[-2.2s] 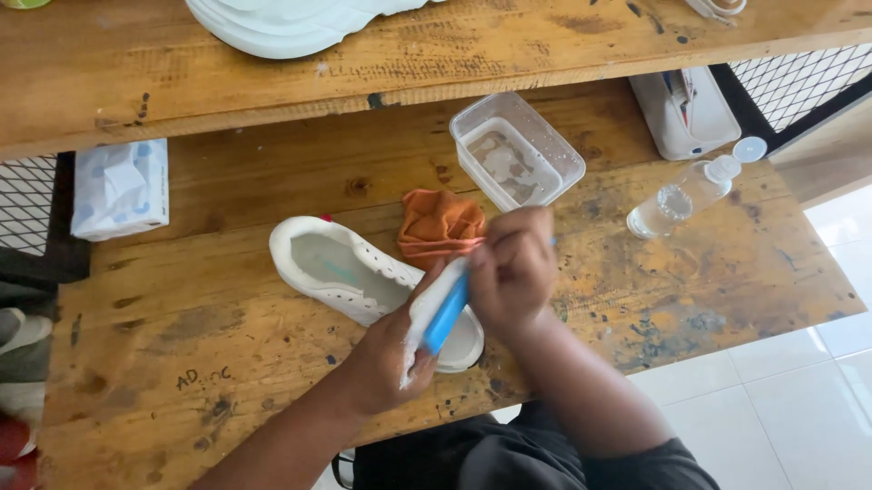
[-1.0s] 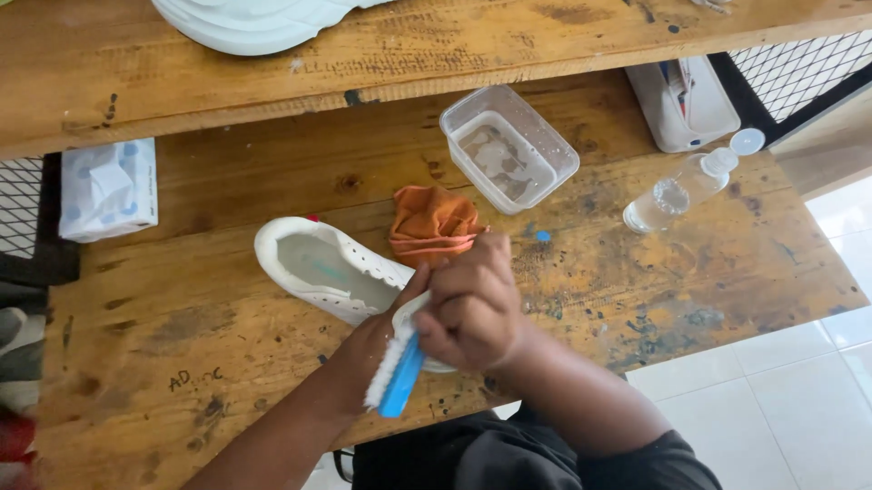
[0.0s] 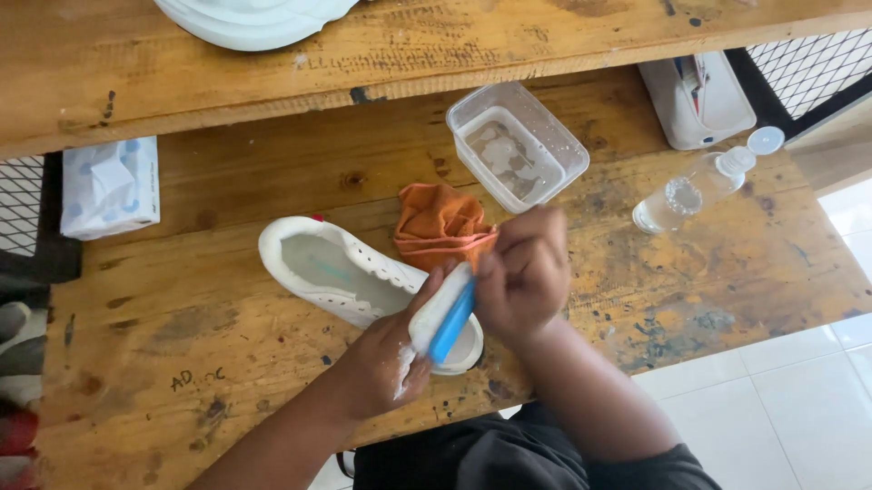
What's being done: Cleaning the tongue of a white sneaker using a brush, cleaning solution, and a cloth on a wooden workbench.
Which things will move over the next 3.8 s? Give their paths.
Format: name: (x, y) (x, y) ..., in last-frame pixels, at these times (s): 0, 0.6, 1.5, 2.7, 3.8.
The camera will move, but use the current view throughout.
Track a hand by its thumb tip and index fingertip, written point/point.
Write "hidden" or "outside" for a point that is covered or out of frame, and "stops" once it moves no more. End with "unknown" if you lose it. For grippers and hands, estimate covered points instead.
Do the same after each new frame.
white sneaker: (372, 291) (378, 292) (368, 295) (363, 312) (354, 312)
blue and red scrub brush: (480, 283) (488, 268) (472, 280) (597, 259) (584, 278)
left hand: (439, 346)/(435, 274) (440, 341)/(437, 275) (437, 342)/(435, 268) (412, 321)/(410, 253) (412, 324)/(407, 256)
right hand: (491, 251)/(505, 276) (500, 234)/(516, 263) (484, 247)/(501, 274) (597, 273)/(603, 269) (476, 283)/(461, 256)

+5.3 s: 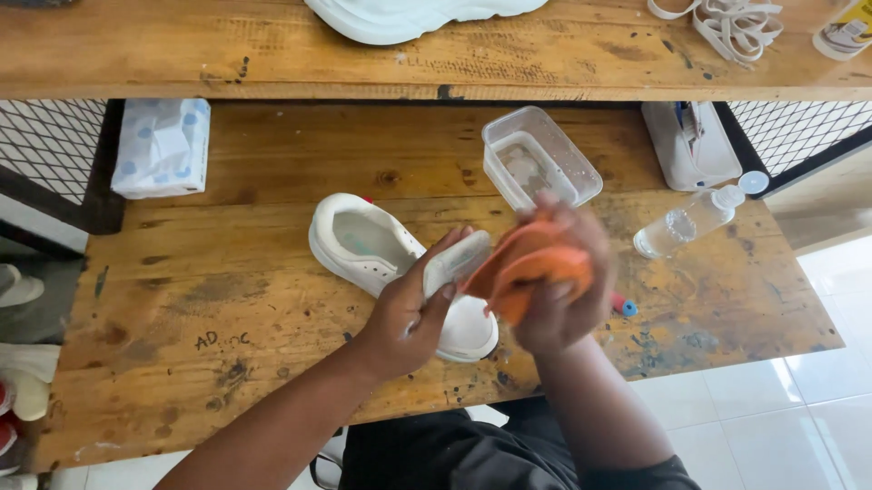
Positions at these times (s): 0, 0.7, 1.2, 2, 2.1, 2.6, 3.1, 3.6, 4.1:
orange cloth: (531, 267) (525, 234) (493, 235) (476, 229) (483, 233) stops
left hand: (447, 282)/(458, 230) (440, 281)/(450, 231) (442, 281)/(455, 238) (433, 276)/(440, 224) (432, 277)/(440, 224) (434, 284)/(445, 232) (445, 269)/(452, 246) (434, 263)/(446, 260) (431, 266)/(444, 256)
right hand: (565, 285)/(564, 225) (534, 235)/(552, 198) (505, 239)/(491, 222) (490, 227)/(493, 213) (502, 224)/(501, 210) (595, 295)/(614, 262) (583, 302)/(609, 274) (580, 298)/(603, 277) (588, 295)/(602, 280)

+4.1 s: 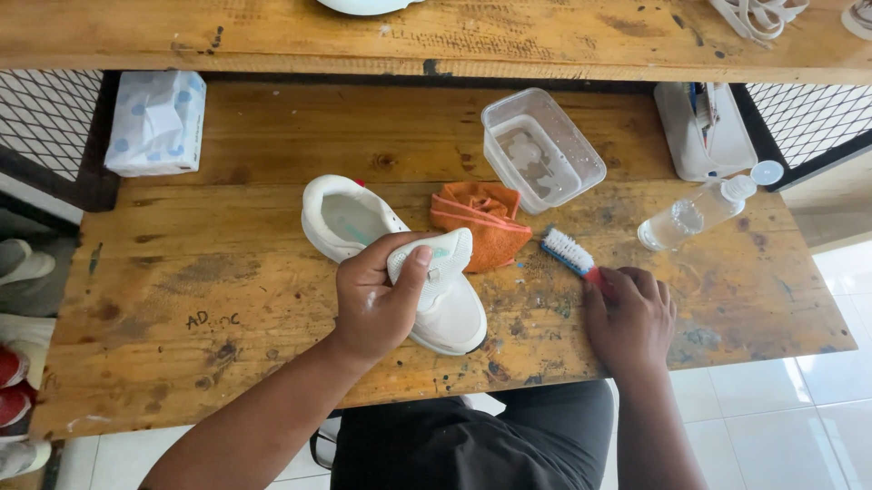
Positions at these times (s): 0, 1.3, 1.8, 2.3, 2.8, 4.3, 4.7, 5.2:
blue and red scrub brush: (589, 271) (587, 172) (575, 173) (582, 157) (507, 232) (553, 231) (528, 270) (509, 281)
left hand: (419, 253)/(433, 243) (433, 268)/(446, 230) (441, 266)/(453, 228) (439, 264)/(448, 226) (433, 254)/(443, 224) (447, 273)/(460, 231) (465, 283)/(481, 235) (475, 301)/(485, 267)
right hand: (588, 287)/(603, 272) (593, 185)/(584, 174) (586, 183)/(565, 176) (597, 170)/(580, 160) (524, 243)/(503, 231) (566, 237)/(555, 239) (529, 258)/(536, 262) (484, 273)/(480, 262)

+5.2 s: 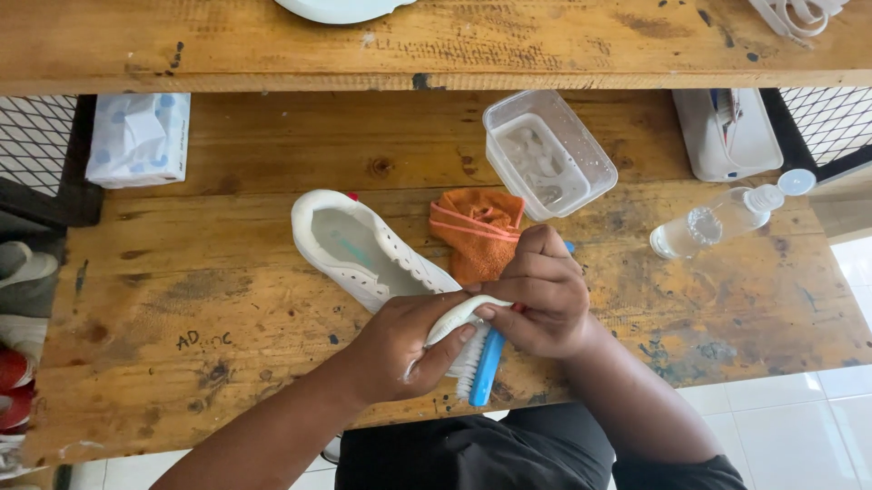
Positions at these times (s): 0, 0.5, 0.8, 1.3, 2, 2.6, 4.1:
blue and red scrub brush: (504, 327) (551, 296) (505, 321) (544, 269) (554, 257) (540, 278) (560, 256)
left hand: (470, 332)/(481, 294) (467, 325)/(487, 270) (468, 348)/(485, 281) (467, 338)/(486, 283) (476, 339)/(493, 279) stops
right hand: (480, 305)/(476, 292) (567, 264)/(570, 273) (502, 308)/(518, 300) (550, 232)/(563, 258) (555, 218)/(570, 249) (534, 257)/(549, 274) (558, 216)/(579, 249)

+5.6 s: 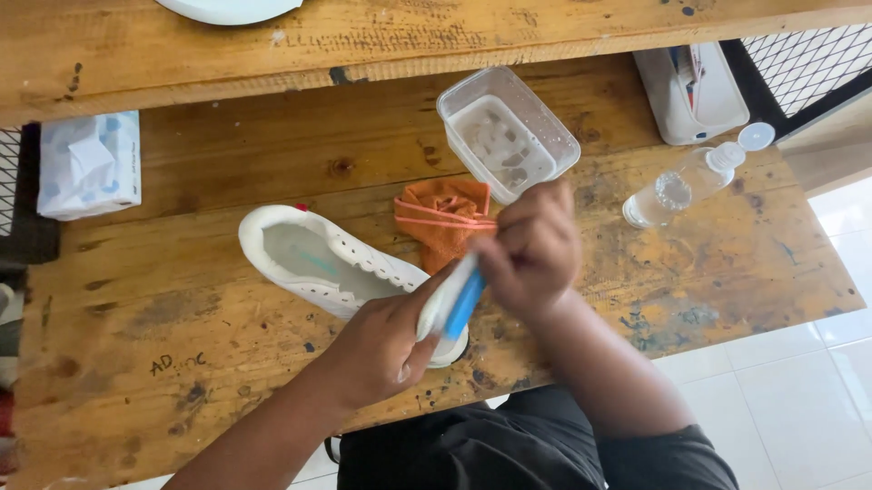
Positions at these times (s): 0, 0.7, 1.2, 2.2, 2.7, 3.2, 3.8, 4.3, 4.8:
blue and red scrub brush: (489, 265) (493, 248) (466, 286) (451, 304) (496, 249) (471, 285) (511, 242) (453, 328) (503, 248)
left hand: (439, 335)/(455, 265) (433, 318)/(454, 256) (416, 330)/(443, 266) (410, 317)/(445, 259) (414, 319)/(447, 261) (409, 332)/(449, 269) (416, 339)/(458, 273) (437, 348)/(450, 277) (411, 346)/(459, 264)
right hand: (473, 237)/(503, 254) (479, 229)/(510, 248) (440, 280)/(475, 283) (421, 297)/(462, 306) (497, 221)/(516, 245) (460, 263)/(488, 279) (513, 208)/(531, 237) (426, 314)/(457, 312) (499, 210)/(518, 242)

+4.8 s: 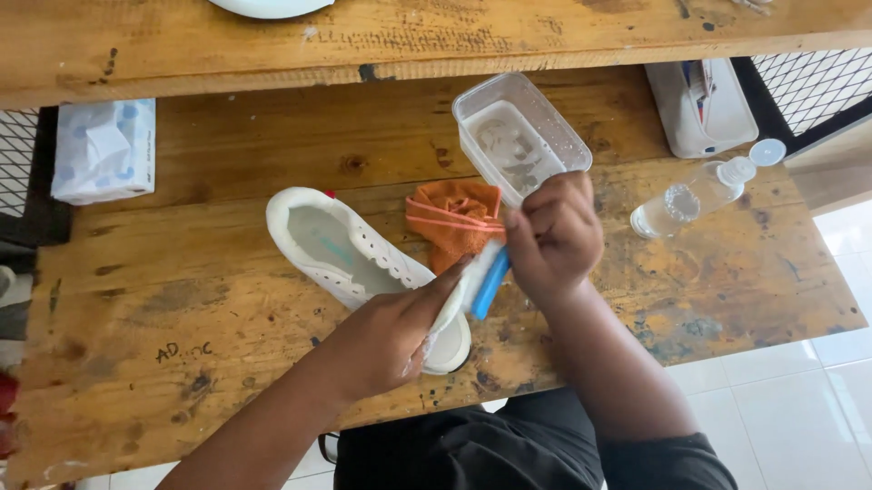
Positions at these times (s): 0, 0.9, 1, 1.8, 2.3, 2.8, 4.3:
blue and red scrub brush: (512, 246) (461, 326) (507, 251) (509, 248) (516, 260) (488, 285) (519, 239)
left hand: (413, 343)/(466, 261) (441, 338)/(462, 288) (417, 346)/(462, 263) (418, 338)/(469, 265) (449, 332)/(469, 258) (433, 322)/(468, 283) (437, 317)/(474, 279)
right hand: (511, 208)/(527, 241) (422, 315)/(461, 311) (482, 226)/(514, 250) (490, 212)/(521, 239) (513, 220)/(530, 254) (465, 262)/(494, 279) (517, 207)/(538, 237)

